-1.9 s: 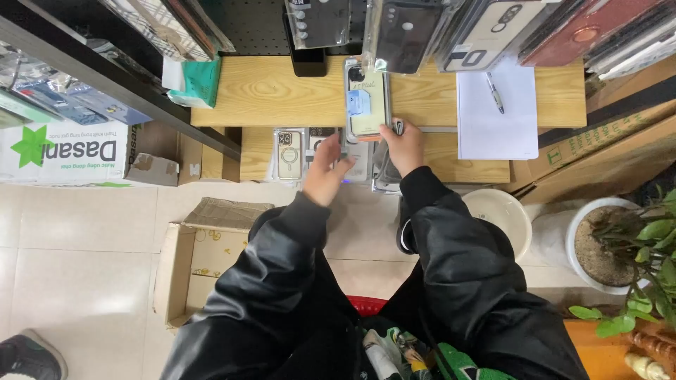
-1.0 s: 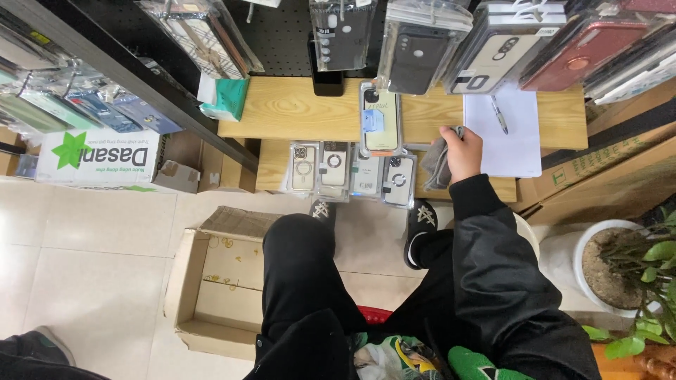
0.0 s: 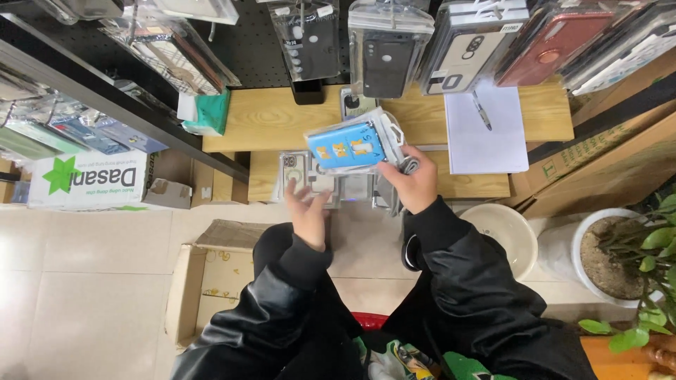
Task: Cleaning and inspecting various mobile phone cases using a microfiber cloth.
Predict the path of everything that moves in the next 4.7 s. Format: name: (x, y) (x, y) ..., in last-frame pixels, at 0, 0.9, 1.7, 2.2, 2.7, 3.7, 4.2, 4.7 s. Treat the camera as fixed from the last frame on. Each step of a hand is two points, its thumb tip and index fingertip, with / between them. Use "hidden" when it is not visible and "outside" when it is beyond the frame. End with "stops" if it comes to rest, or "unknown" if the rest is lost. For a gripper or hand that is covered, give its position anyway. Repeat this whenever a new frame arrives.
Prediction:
gray microfiber cloth: (399, 182) (392, 189) (385, 195) (384, 195) (391, 186) (390, 165) (446, 143) (444, 144)
blue cartoon phone case in plastic sleeve: (351, 146) (243, 103) (231, 78) (234, 79) (239, 65) (247, 72) stops
boxed clear phone case with blue trim and ring: (391, 181) (391, 181) (391, 181) (391, 181) (391, 181) (391, 181) (391, 181) (419, 203)
left hand: (329, 189)/(294, 180) (286, 116)/(207, 92) (276, 89)/(203, 63) (272, 92)/(195, 53) (284, 83)/(201, 42) (374, 141)/(371, 150) (383, 204)/(380, 209) (409, 218)/(410, 222)
right hand: (378, 165)/(392, 156) (379, 158)/(378, 161) (370, 167)/(366, 176) (367, 170)/(365, 176) (382, 156)/(377, 162) (400, 145)/(400, 146) (466, 129)/(464, 126) (466, 133)/(464, 130)

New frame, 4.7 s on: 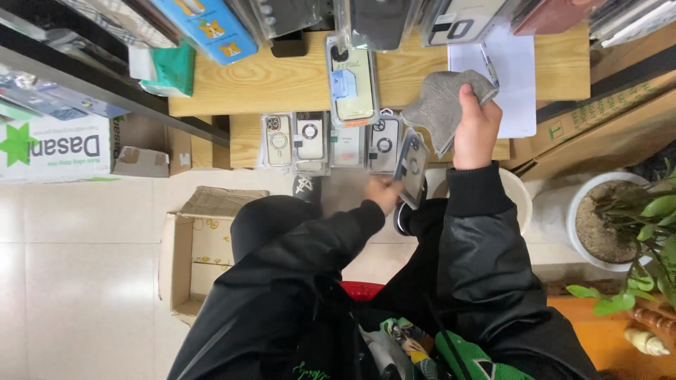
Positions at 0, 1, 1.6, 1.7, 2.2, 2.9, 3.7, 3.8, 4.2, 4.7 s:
gray microfiber cloth: (441, 103) (406, 112) (366, 132) (372, 135) (375, 137) (319, 190) (375, 129) (369, 135) (351, 155) (317, 186)
boxed clear phone case with blue trim and ring: (412, 169) (373, 154) (361, 179) (362, 180) (359, 183) (309, 127) (361, 185) (361, 185) (347, 165) (316, 137)
left hand: (400, 186)/(401, 190) (375, 159)/(378, 132) (343, 135)/(384, 138) (347, 142)/(385, 138) (337, 133)/(377, 138) (264, 116)/(314, 95) (361, 161)/(373, 131) (357, 153)/(381, 143) (325, 133)/(362, 135) (272, 121)/(322, 102)
right hand: (468, 91)/(466, 87) (400, 117)/(397, 106) (350, 173)/(352, 135) (350, 179)/(352, 137) (345, 184)/(342, 138) (302, 244)/(284, 208) (362, 181)/(369, 114) (353, 186)/(355, 126) (329, 209)/(320, 159) (310, 242)/(289, 199)

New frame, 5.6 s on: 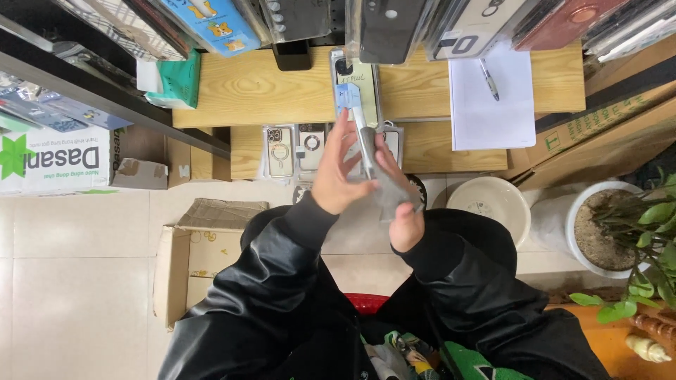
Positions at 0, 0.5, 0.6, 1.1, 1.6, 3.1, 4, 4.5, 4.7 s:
gray microfiber cloth: (389, 188) (390, 159) (383, 157) (381, 148) (414, 145) (427, 152) (380, 189) (383, 194) (383, 194)
boxed clear phone case with blue trim and ring: (365, 153) (374, 166) (364, 161) (339, 149) (361, 172) (379, 183) (327, 150) (308, 140) (305, 139)
left hand: (387, 186)/(345, 110) (387, 212)/(365, 128) (379, 208)/(356, 125) (325, 182)/(309, 108) (335, 136)/(347, 122) (358, 146)/(383, 144) (288, 128)/(304, 123) (267, 130)/(284, 122) (262, 129)/(282, 119)
right hand: (410, 207)/(377, 149) (394, 173)/(389, 123) (387, 169)/(384, 123) (388, 149)/(378, 124) (446, 166)/(413, 115) (444, 163)/(424, 119) (391, 191)/(361, 165) (398, 194)/(360, 172) (399, 192)/(360, 174)

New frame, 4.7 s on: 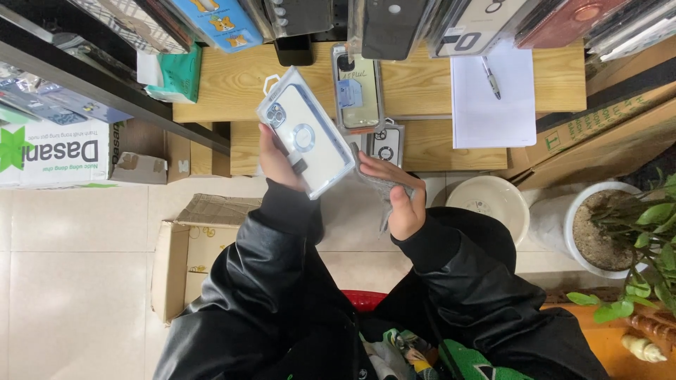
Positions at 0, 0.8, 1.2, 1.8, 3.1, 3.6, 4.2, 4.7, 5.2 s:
gray microfiber cloth: (384, 190) (406, 154) (389, 132) (350, 172) (375, 145) (356, 168) (345, 199) (409, 141) (381, 147)
boxed clear phone case with blue trim and ring: (306, 134) (317, 133) (367, 180) (349, 140) (355, 163) (345, 154) (317, 146) (356, 163) (364, 178)
left hand: (263, 123)/(283, 114) (284, 128)/(328, 108) (366, 150)/(386, 132) (317, 136)/(358, 127) (358, 145)/(347, 114) (338, 137)/(335, 114) (300, 118)/(306, 108) (363, 143)/(345, 123) (374, 161)/(359, 126)
right hand: (400, 187)/(361, 170) (440, 115)/(435, 123) (363, 176)/(381, 116) (324, 225)/(316, 176) (368, 180)/(365, 138) (352, 200)/(342, 167) (350, 234)/(336, 213) (436, 136)/(445, 144) (374, 185)/(365, 143)

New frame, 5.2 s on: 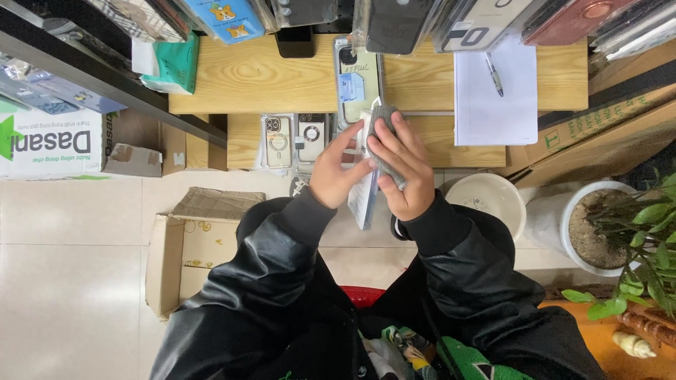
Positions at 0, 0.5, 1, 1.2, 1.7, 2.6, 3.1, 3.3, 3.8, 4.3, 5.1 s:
gray microfiber cloth: (386, 142) (359, 165) (339, 197) (343, 199) (389, 142) (337, 184) (394, 176) (423, 148) (419, 166) (422, 169) (416, 160)
boxed clear phone case with blue trim and ring: (365, 174) (349, 154) (314, 138) (308, 136) (366, 173) (312, 138) (325, 132) (368, 147) (383, 179) (386, 184) (369, 162)
left hand: (377, 157)/(361, 121) (336, 129)/(339, 110) (293, 115)/(303, 106) (286, 112)/(297, 108) (379, 151)/(358, 121) (296, 110)/(304, 101) (333, 139)/(296, 86) (381, 189)/(355, 112) (393, 211)/(388, 145) (397, 211)/(397, 157) (381, 187)/(375, 136)
right hand: (378, 182)/(369, 139) (361, 206)/(342, 173) (346, 241)/(323, 212) (365, 232)/(333, 216) (409, 183)/(383, 135) (337, 229)/(320, 198) (430, 139)/(421, 135) (487, 148)/(439, 117) (455, 189)/(413, 130) (470, 171)/(417, 126) (454, 165)/(404, 127)

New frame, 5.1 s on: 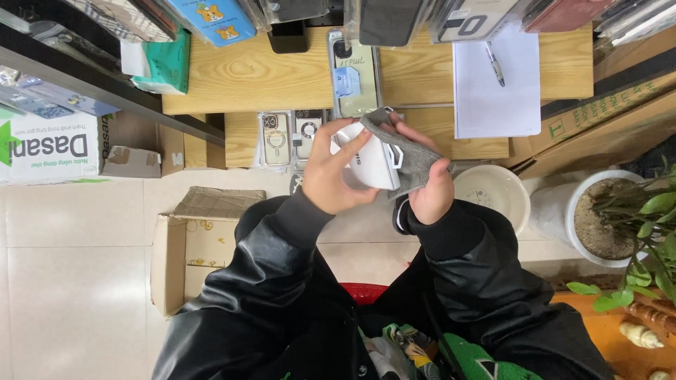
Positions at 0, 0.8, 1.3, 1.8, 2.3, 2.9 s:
gray microfiber cloth: (412, 156) (393, 155) (403, 155) (383, 152) (376, 158) (379, 158)
boxed clear phone case with blue trim and ring: (364, 158) (343, 136) (358, 147) (330, 128) (326, 134) (329, 135)
left hand: (378, 184)/(370, 132) (363, 159)/(343, 113) (374, 169)/(362, 126) (355, 146)/(320, 102) (360, 146)/(341, 107) (362, 150)/(341, 108)
right hand: (451, 161)/(399, 122) (401, 170)/(387, 132) (411, 164)/(394, 128) (394, 165)/(384, 133) (362, 168)/(372, 138) (368, 170)/(372, 144)

